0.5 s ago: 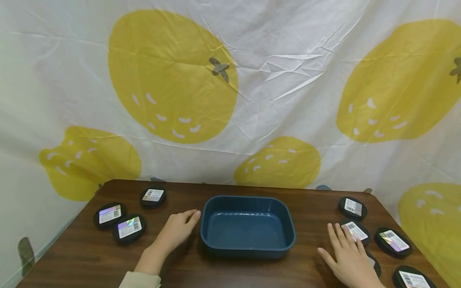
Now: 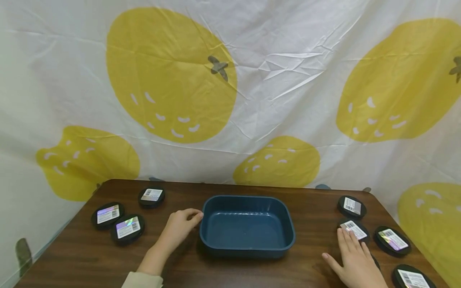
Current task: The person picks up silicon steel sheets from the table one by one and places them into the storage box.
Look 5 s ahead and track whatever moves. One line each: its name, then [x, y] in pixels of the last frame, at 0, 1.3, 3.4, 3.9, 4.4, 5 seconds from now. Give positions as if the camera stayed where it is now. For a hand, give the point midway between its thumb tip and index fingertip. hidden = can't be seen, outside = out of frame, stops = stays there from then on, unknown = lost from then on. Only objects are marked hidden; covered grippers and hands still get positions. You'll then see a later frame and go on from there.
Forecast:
black round disc with barcode label: [363, 261] [363, 261] [359, 261] [358, 260] [352, 251] [339, 240]
right hand: [319, 235] [348, 249] [349, 257] [348, 256] [341, 246] [329, 234]

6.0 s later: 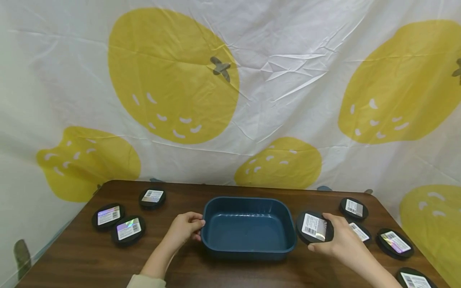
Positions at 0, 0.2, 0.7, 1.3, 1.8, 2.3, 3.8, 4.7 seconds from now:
black round disc with barcode label: [315, 227] [308, 226] [295, 221] [284, 216] [276, 219] [270, 221] [264, 229] [264, 231]
right hand: [307, 224] [300, 222] [289, 217] [279, 214] [272, 216] [267, 218] [261, 229] [261, 231]

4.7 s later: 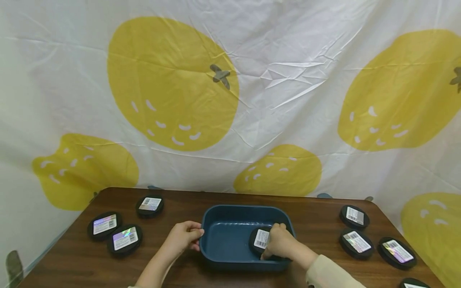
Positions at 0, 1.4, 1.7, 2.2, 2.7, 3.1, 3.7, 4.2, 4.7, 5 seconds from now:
right hand: [261, 239] [261, 240] [259, 235] [256, 223] [261, 222] [268, 226] [278, 231] unknown

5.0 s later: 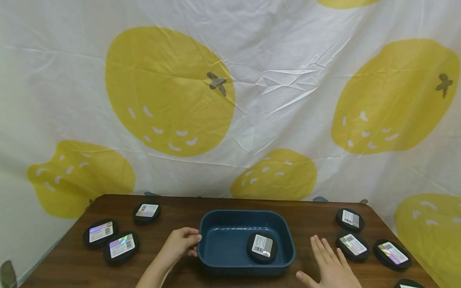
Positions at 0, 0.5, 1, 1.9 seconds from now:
right hand: [295, 246] [306, 252] [314, 256] [333, 258]

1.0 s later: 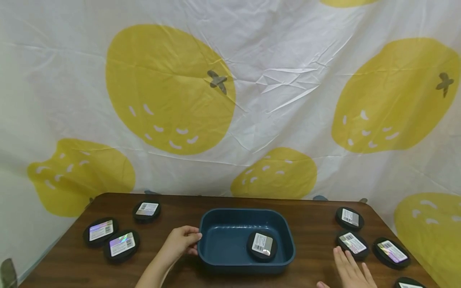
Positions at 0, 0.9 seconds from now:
right hand: [314, 255] [333, 256]

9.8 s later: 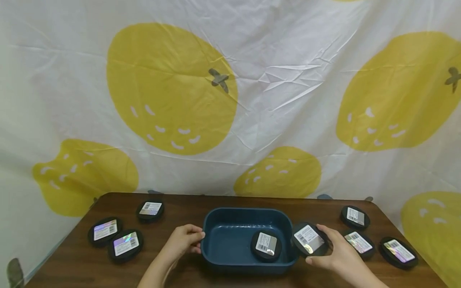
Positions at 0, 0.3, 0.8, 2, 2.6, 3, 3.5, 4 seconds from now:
black round disc with barcode label: [310, 239] [300, 235] [282, 229] [268, 235] [267, 238] stops
right hand: [303, 234] [294, 231] [278, 225] [265, 231] [264, 234] [265, 235] [265, 235] [261, 232]

